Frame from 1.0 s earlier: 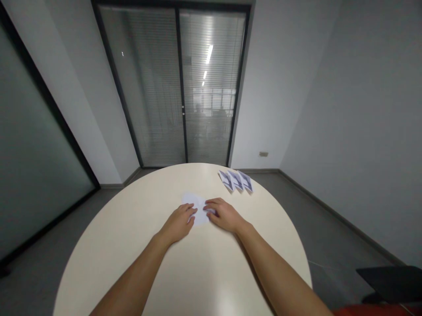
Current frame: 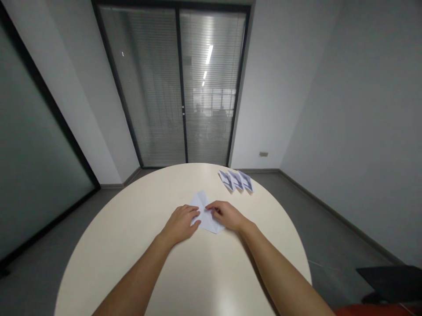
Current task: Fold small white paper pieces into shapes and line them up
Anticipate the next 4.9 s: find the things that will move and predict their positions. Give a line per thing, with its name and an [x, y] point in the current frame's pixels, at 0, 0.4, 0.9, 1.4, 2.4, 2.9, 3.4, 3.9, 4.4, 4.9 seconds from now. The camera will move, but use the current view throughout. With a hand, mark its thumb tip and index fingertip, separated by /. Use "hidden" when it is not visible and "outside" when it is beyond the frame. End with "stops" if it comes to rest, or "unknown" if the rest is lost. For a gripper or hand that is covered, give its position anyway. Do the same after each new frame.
white folded paper: [205, 214] [205, 215] [203, 218] [203, 216] [203, 215] [203, 213] [204, 208] [205, 206] [203, 207] [197, 216]
left hand: [199, 222]/[202, 215] [197, 222]/[203, 218] [194, 216]/[200, 217] [204, 222]/[203, 213] [191, 212]/[194, 212] [189, 213]/[194, 210] [207, 220]/[208, 213] [204, 219]/[205, 207] [205, 219]/[198, 206] [197, 215]/[190, 204]
right hand: [215, 214]/[206, 210] [217, 211]/[209, 211] [213, 224]/[209, 222] [215, 216]/[207, 211] [215, 209]/[211, 205] [219, 208]/[213, 203] [218, 207]/[211, 204] [206, 215]/[202, 204] [210, 211]/[210, 203] [208, 216]/[213, 221]

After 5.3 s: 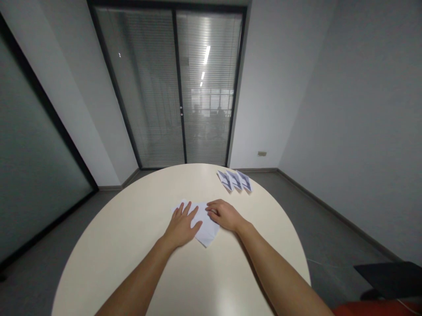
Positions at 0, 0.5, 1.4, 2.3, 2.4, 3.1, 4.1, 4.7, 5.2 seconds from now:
white folded paper: [200, 221] [201, 221] [201, 221] [199, 215] [199, 215] [200, 212] [200, 213] [193, 213] [196, 219]
left hand: [200, 222]/[197, 208] [209, 230]/[203, 211] [197, 222]/[203, 214] [195, 222]/[199, 209] [196, 223]/[199, 209] [203, 224]/[199, 208] [202, 225]/[199, 209] [196, 214]/[194, 207] [197, 217]/[200, 213]
right hand: [210, 213]/[205, 211] [211, 213]/[207, 207] [208, 210]/[206, 211] [207, 217]/[201, 215] [204, 217]/[200, 217] [207, 218]/[211, 215] [211, 208]/[214, 207] [202, 216]/[207, 222] [214, 209]/[207, 205]

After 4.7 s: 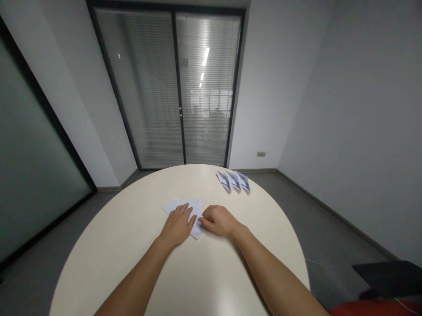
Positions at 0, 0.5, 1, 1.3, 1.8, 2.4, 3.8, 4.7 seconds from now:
white folded paper: [192, 215] [195, 221] [194, 212] [195, 210] [200, 208] [197, 205] [200, 217] [200, 214]
left hand: [195, 216]/[192, 209] [196, 219]/[199, 214] [200, 225]/[198, 219] [195, 222]/[199, 219] [194, 214]/[199, 215] [186, 205]/[185, 204] [181, 217]/[181, 215] [199, 224]/[188, 219]
right hand: [201, 218]/[206, 224] [212, 211]/[205, 206] [206, 215]/[203, 215] [205, 217]/[203, 215] [208, 213]/[205, 211] [212, 203]/[212, 196] [218, 209]/[216, 204] [219, 208]/[216, 212]

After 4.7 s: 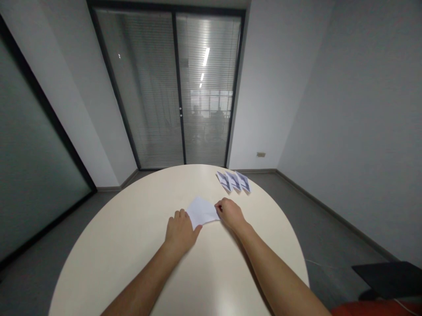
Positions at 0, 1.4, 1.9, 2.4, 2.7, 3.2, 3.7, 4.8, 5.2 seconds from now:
left hand: [200, 224]/[189, 219] [190, 222]/[188, 218] [190, 222]/[188, 219] [189, 221]/[187, 219] [189, 221]/[187, 219] [184, 217]/[185, 218] [182, 212]/[183, 213] [174, 215]/[176, 212] [198, 220]/[202, 211]
right hand: [219, 208]/[217, 212] [209, 219]/[209, 212] [211, 218]/[213, 216] [211, 216]/[211, 212] [213, 214]/[211, 212] [216, 208]/[214, 210] [218, 206]/[216, 200] [219, 207]/[216, 201] [219, 207]/[214, 206]

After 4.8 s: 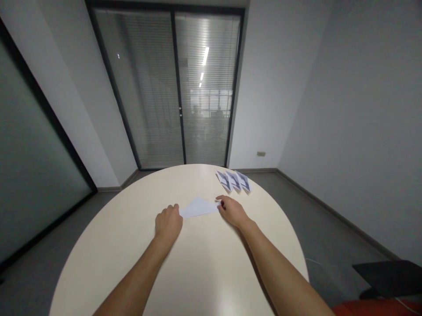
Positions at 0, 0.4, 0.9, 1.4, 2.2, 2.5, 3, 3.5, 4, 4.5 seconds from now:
left hand: [174, 214]/[176, 211] [199, 219]/[203, 210] [204, 225]/[204, 214] [205, 222]/[205, 211] [196, 216]/[191, 206] [193, 213]/[190, 203] [193, 214]/[192, 205] [192, 212]/[194, 210] [192, 213]/[193, 210] [190, 212]/[191, 208]
right hand: [220, 206]/[217, 199] [220, 206]/[215, 205] [222, 204]/[219, 203] [210, 213]/[211, 213] [215, 209]/[217, 211] [215, 210]/[217, 212] [210, 212]/[216, 212] [210, 206]/[214, 209] [213, 210]/[217, 212] [217, 206]/[214, 209]

